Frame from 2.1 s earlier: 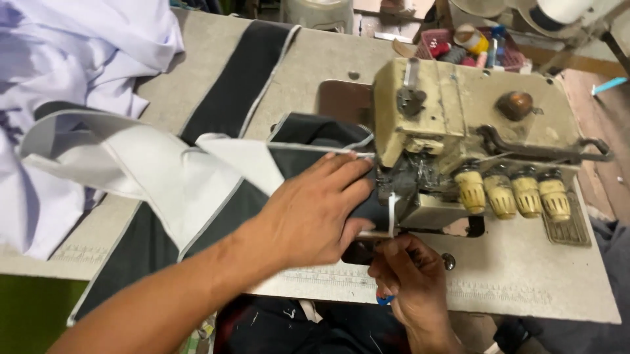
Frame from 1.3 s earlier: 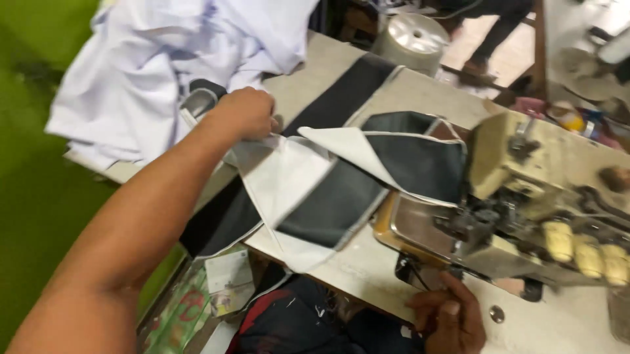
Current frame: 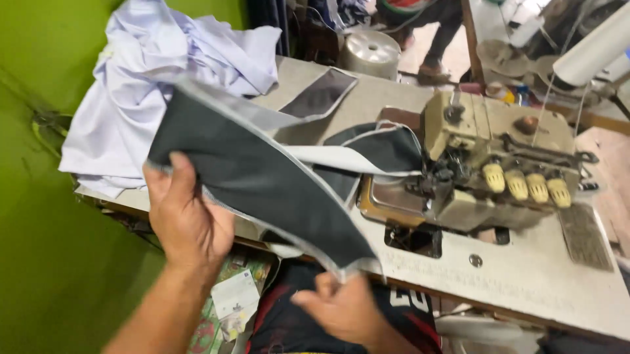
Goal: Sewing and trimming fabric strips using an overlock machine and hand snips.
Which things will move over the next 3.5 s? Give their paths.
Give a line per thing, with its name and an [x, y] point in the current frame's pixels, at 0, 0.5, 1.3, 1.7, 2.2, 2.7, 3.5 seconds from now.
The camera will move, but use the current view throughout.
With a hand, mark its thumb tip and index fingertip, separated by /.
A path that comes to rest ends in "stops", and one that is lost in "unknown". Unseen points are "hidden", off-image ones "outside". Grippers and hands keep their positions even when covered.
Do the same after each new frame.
thread snips with red and blue handles: hidden [379, 303] [403, 295] [397, 301] [409, 295] [410, 288] [415, 281]
dark grey and white fabric strip: [241, 162] [271, 190] [285, 183] [288, 172] [293, 166] [293, 159] [298, 170]
left hand: [181, 156]/[178, 145] [244, 197]/[251, 178] [408, 197]/[389, 200] [402, 189]/[390, 191] [407, 185]/[400, 191] [408, 178]/[399, 184] [408, 217]/[416, 199]
right hand: [302, 299]/[341, 284] [373, 264]/[389, 234] [404, 248]/[403, 243] [412, 257]/[399, 241] [426, 260]/[416, 272] [424, 245]/[408, 255] [422, 239]/[415, 258]

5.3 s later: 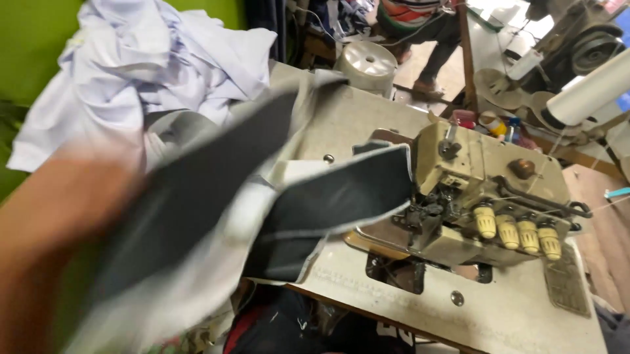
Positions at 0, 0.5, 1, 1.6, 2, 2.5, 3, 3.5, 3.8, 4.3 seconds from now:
dark grey and white fabric strip: [212, 182] [254, 321] [147, 337] [136, 346] [187, 348] outside outside outside outside outside
dark grey and white fabric strip: hidden [290, 135] [154, 120] [191, 182] [155, 216] [149, 226] [119, 266] [139, 259] [153, 250] [194, 224]
left hand: [233, 113]/[243, 113] [265, 210]/[255, 196] outside [8, 283]/[13, 302] outside outside outside outside outside outside

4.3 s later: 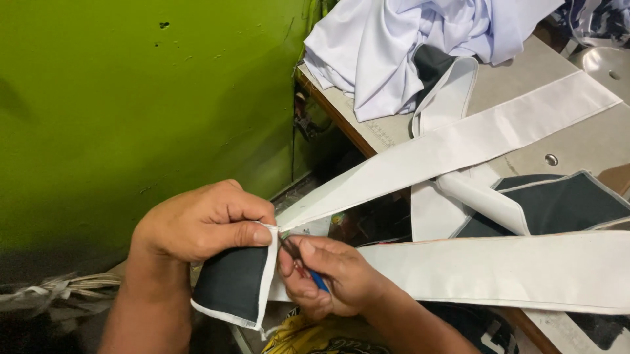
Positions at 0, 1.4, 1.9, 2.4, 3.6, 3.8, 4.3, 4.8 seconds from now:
thread snips with red and blue handles: [304, 264] outside [565, 268] [500, 167] [569, 341] [561, 336] [583, 347] [603, 352]
dark grey and white fabric strip: [428, 270] [522, 266] [419, 232] [382, 130] [524, 128] [498, 132] [499, 142] [504, 146]
dark grey and white fabric strip: [458, 144] [458, 62] stops
left hand: [267, 237]/[263, 250] [490, 274]/[481, 268] [439, 149]/[446, 147] [322, 163]/[317, 163] outside/[623, 262] [564, 279]/[567, 273] [599, 280]/[623, 275] [582, 284]/outside
right hand: [303, 245]/[288, 270] [564, 340]/[559, 324] [551, 246]/[562, 225] [497, 169]/[516, 148] [560, 310]/[528, 301] [551, 311]/[555, 332] [568, 322]/[557, 321] [584, 322]/[568, 329]

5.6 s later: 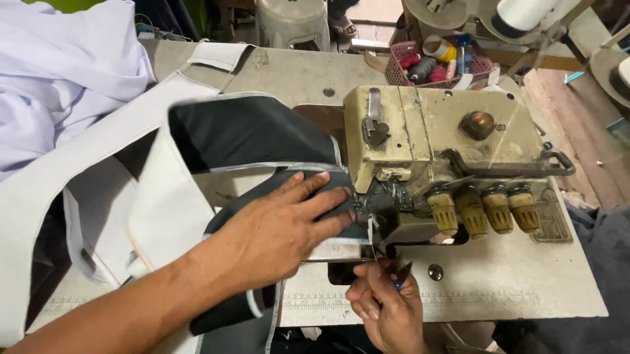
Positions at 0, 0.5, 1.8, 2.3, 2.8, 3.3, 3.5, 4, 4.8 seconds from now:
thread snips with red and blue handles: [398, 280] [409, 309] [376, 321] outside outside [392, 340] [392, 333] [391, 318] [370, 321]
dark grey and white fabric strip: [167, 206] [197, 235] stops
dark grey and white fabric strip: [89, 138] [89, 138] outside outside outside outside outside [275, 329] [256, 280]
left hand: [308, 232]/[351, 215] [211, 110]/[234, 95] outside outside unknown
right hand: [375, 267]/[357, 271] [397, 291]/[398, 311] [347, 323]/[339, 329] outside [332, 353]/[317, 322] [362, 330]/[354, 318] outside [365, 307]/[363, 296] [359, 306]/[363, 319]

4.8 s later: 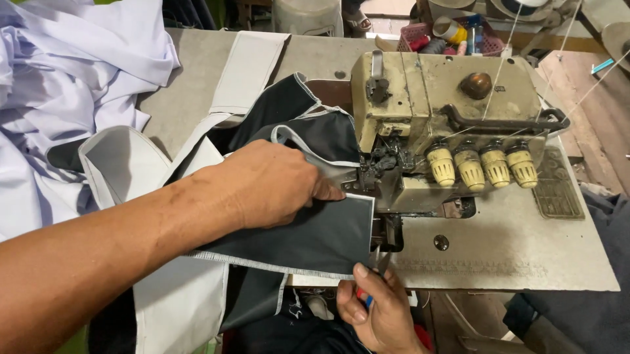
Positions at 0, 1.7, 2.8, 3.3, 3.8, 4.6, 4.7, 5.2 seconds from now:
thread snips with red and blue handles: [372, 282] [402, 243] [400, 258] outside outside outside outside outside
dark grey and white fabric strip: [266, 241] [251, 214] [230, 272] outside outside outside stops
dark grey and white fabric strip: hidden hidden [240, 51] [152, 186] [136, 237] stops
left hand: [289, 196]/[339, 197] [323, 240]/[367, 218] [189, 94]/[178, 92] outside outside outside outside outside
right hand: [363, 269]/[366, 279] [378, 229]/[369, 263] [389, 267]/[388, 248] outside outside outside outside outside

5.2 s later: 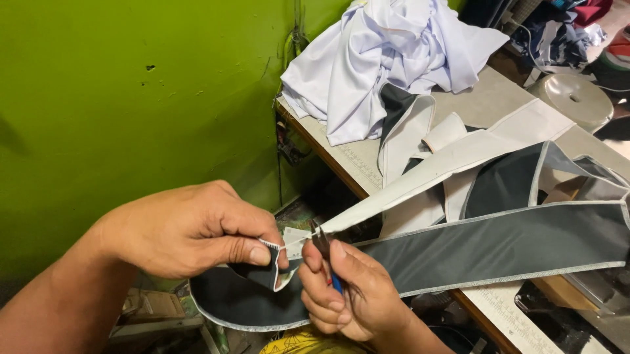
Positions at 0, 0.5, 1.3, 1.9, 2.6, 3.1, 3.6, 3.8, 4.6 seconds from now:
thread snips with red and blue handles: [327, 258] [329, 277] [322, 263] [463, 324] outside [581, 333] [580, 318] [591, 337] [583, 340]
dark grey and white fabric strip: [428, 258] [431, 256] [433, 258] [419, 287] [458, 331] [417, 240] [471, 245] [478, 265] [490, 244]
dark grey and white fabric strip: [448, 164] [448, 162] [444, 151] stops
left hand: [270, 259]/[282, 269] [272, 222]/[286, 233] [250, 225]/[273, 236] [368, 210]/[385, 214] [541, 316]/[536, 318] [466, 174]/[450, 173] [558, 236]/[581, 229] [554, 266]/[593, 266] [575, 242]/[576, 247]
right hand: [334, 246]/[315, 271] [335, 265]/[319, 286] [322, 246]/[312, 268] [424, 339]/[433, 330] outside [534, 321]/[560, 313] [560, 293]/[552, 303] [567, 307]/[560, 311] [552, 314]/[552, 319]

